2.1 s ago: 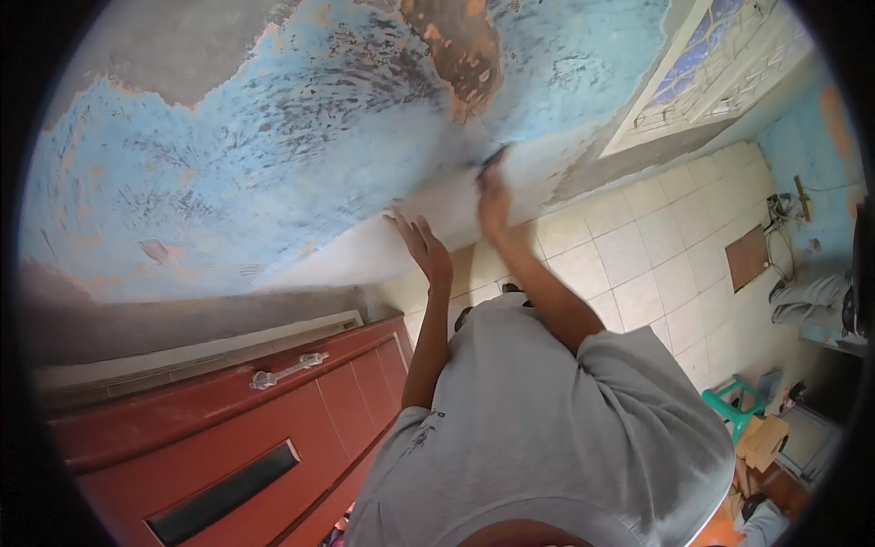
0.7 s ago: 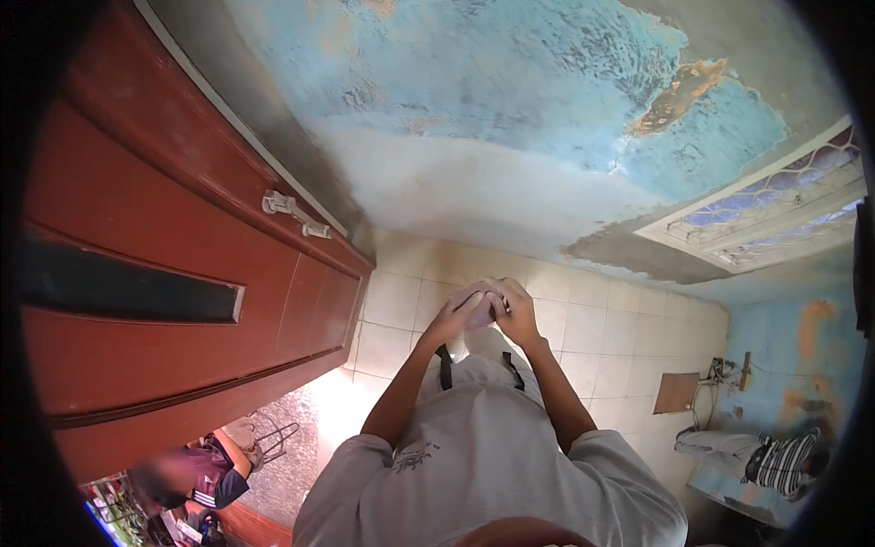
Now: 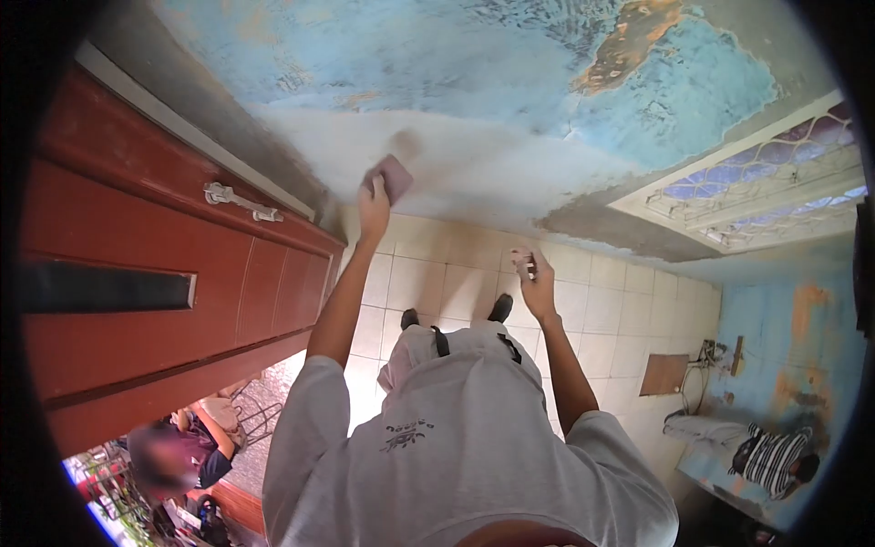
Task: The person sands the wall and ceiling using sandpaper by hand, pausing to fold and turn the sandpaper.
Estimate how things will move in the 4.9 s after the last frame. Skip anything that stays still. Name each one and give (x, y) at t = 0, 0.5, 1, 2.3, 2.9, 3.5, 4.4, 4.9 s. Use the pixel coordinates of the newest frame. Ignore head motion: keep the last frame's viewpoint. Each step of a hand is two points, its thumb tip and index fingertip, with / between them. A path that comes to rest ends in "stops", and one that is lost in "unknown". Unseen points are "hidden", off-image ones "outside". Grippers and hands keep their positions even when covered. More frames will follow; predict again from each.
folded sandpaper sheet: (390, 179) (468, 107) (399, 100) (418, 103) (365, 105) (428, 114) (426, 110) (526, 126)
left hand: (377, 171)/(382, 168) (466, 101)/(440, 98) (396, 94)/(370, 96) (412, 98)/(392, 101) (369, 110)/(358, 113) (427, 112)/(406, 112) (423, 109)/(409, 112) (534, 129)/(511, 125)
right hand: (517, 258)/(517, 246) (599, 155)/(616, 135) (542, 107)/(578, 99) (533, 111)/(572, 107) (530, 108)/(568, 105) (529, 100)/(571, 105) (536, 115)/(572, 107) (632, 151)/(660, 143)

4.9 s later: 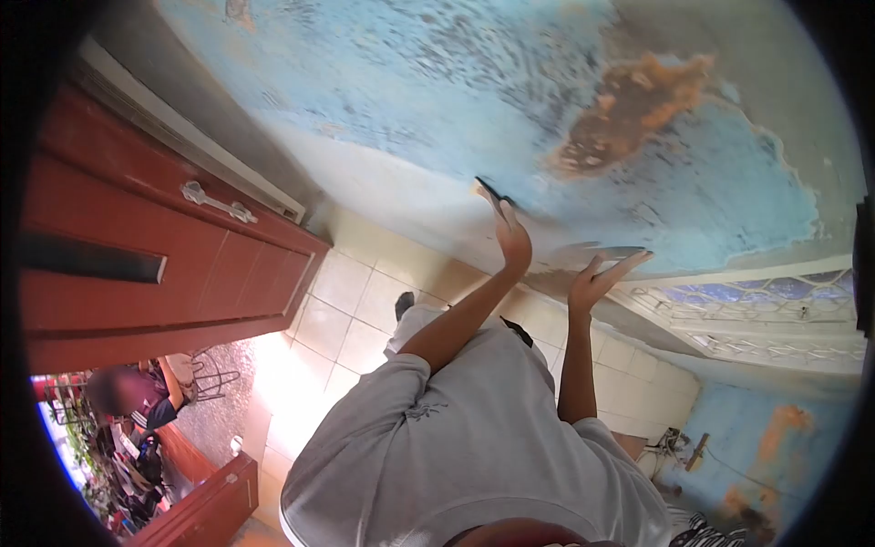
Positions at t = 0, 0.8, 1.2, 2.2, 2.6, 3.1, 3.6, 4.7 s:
folded sandpaper sheet: (494, 193) (497, 193) (518, 202) (523, 208) (535, 214) (493, 194) (524, 205) (581, 237)
left hand: (500, 199)/(479, 187) (505, 196)/(493, 187) (534, 206)/(520, 196) (537, 210)/(520, 204) (544, 214)/(525, 205) (496, 192)/(489, 180) (536, 206)/(519, 198) (591, 241)/(568, 228)
right hand: (602, 253)/(642, 251) (664, 304)/(698, 287) (661, 306)/(696, 288) (647, 289)/(684, 275) stops

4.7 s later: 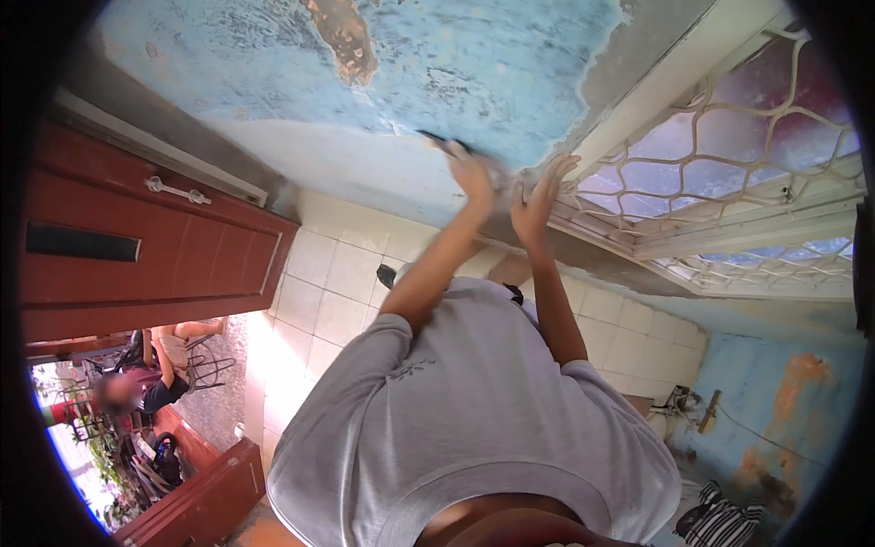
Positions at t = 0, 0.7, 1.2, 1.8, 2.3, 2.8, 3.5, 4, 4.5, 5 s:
folded sandpaper sheet: (443, 142) (378, 129) (324, 120) (259, 115) (255, 115) (314, 194) (328, 280) (313, 172) (177, 28) hidden
left hand: (447, 141)/(434, 139) (377, 131)/(389, 129) (323, 118)/(329, 119) (255, 110)/(262, 114) (250, 110)/(261, 112) (298, 192)/(311, 184) (305, 274)/(313, 258) (165, 105)/(161, 88) (166, 66)/(155, 49) (169, 72)/(161, 51)
right hand: (519, 179)/(564, 154) (519, 180)/(565, 155) (455, 146)/(487, 115) (340, 118)/(369, 90) (332, 120)/(354, 90) (328, 197)/(339, 180) (335, 280)/(333, 269) (310, 174)/(329, 154) (187, 34)/(172, 27) unknown

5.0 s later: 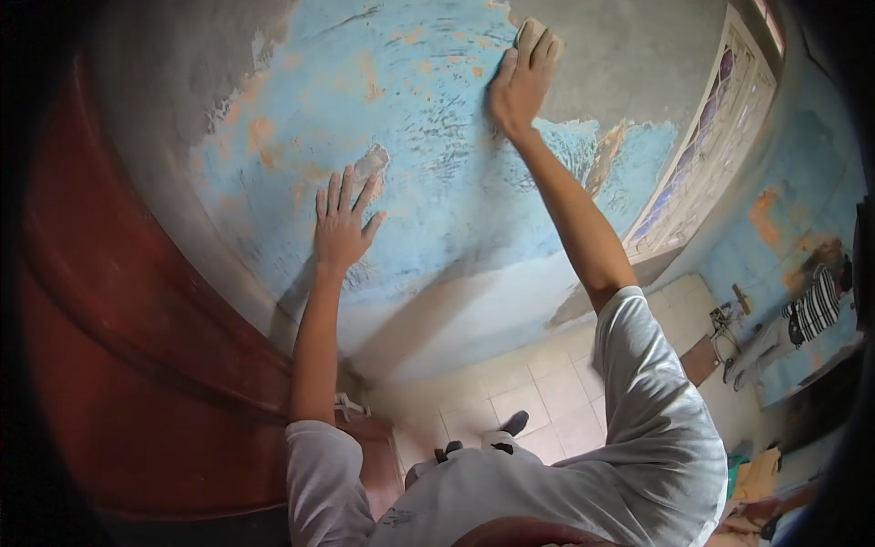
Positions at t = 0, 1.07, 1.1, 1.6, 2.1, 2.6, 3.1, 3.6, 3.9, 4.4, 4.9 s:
folded sandpaper sheet: (536, 45) (378, 137) (392, 92) (390, 79) (420, 52) (417, 42) (376, 131) (410, 16) (394, 10) (344, 116) (360, 133)
right hand: (508, 52)/(528, 29) (393, 148)/(363, 136) (392, 123)/(362, 107) (398, 103)/(365, 84) (405, 100)/(375, 74) (413, 90)/(370, 59) (392, 150)/(359, 136) (403, 42)/(385, 8) (366, 81)/(332, 62) (364, 143)/(327, 135) (381, 160)/(344, 154)

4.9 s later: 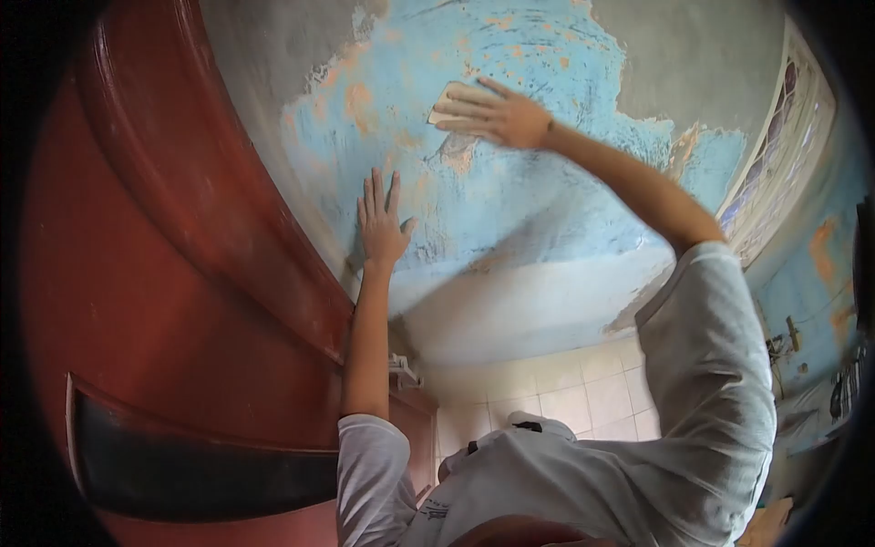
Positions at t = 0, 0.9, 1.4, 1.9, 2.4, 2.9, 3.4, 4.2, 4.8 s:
folded sandpaper sheet: (455, 107) (555, 364) (637, 369) (601, 356) (427, 199) (329, 74) (371, 104) (371, 130) (566, 329)
left hand: (420, 218)/(396, 175) (550, 375)/(542, 362) (640, 371)/(622, 357) (602, 362)/(592, 350) (429, 193)/(412, 179) (377, 70)/(343, 54) (415, 111)/(385, 90) (395, 124)/(357, 112) (557, 325)/(555, 323)
right hand: (473, 134)/(439, 124) (575, 352)/(560, 357) (639, 361)/(645, 362) (609, 351)/(615, 354) (584, 243)/(582, 237) (534, 170)/(550, 139) (534, 167)/(550, 137) (557, 190)/(556, 162) (572, 320)/(564, 310)

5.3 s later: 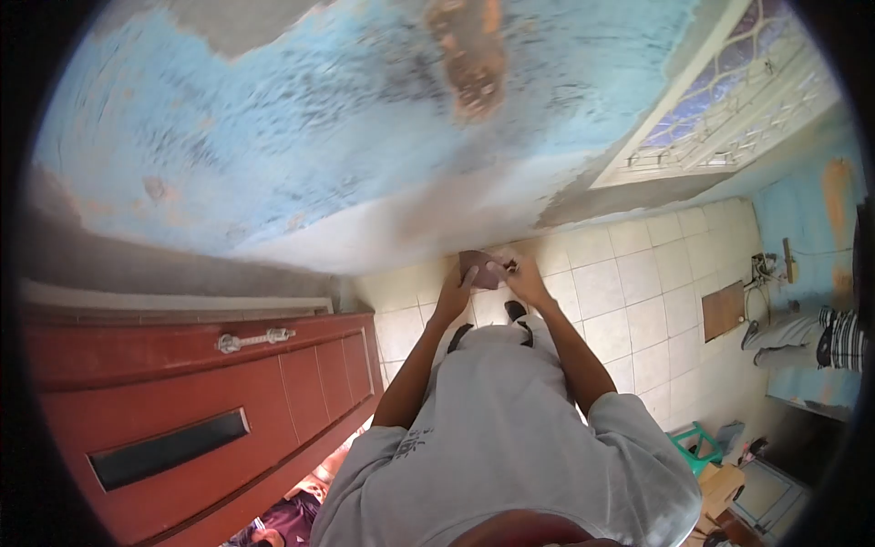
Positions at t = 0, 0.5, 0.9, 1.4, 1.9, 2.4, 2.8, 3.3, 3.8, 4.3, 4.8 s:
folded sandpaper sheet: (479, 269) (540, 264) (712, 56) outside outside (492, 20) (435, 34) outside outside (457, 4) outside
left hand: (476, 267)/(476, 258) (528, 253)/(528, 243) (497, 77)/(456, 44) unknown
right hand: (491, 264)/(499, 266) (549, 262)/(545, 250) (702, 67)/(711, 38) outside outside (516, 57)/(482, 27) (481, 30)/(456, 0) outside (441, 28)/outside (421, 31)/outside (436, 13)/outside

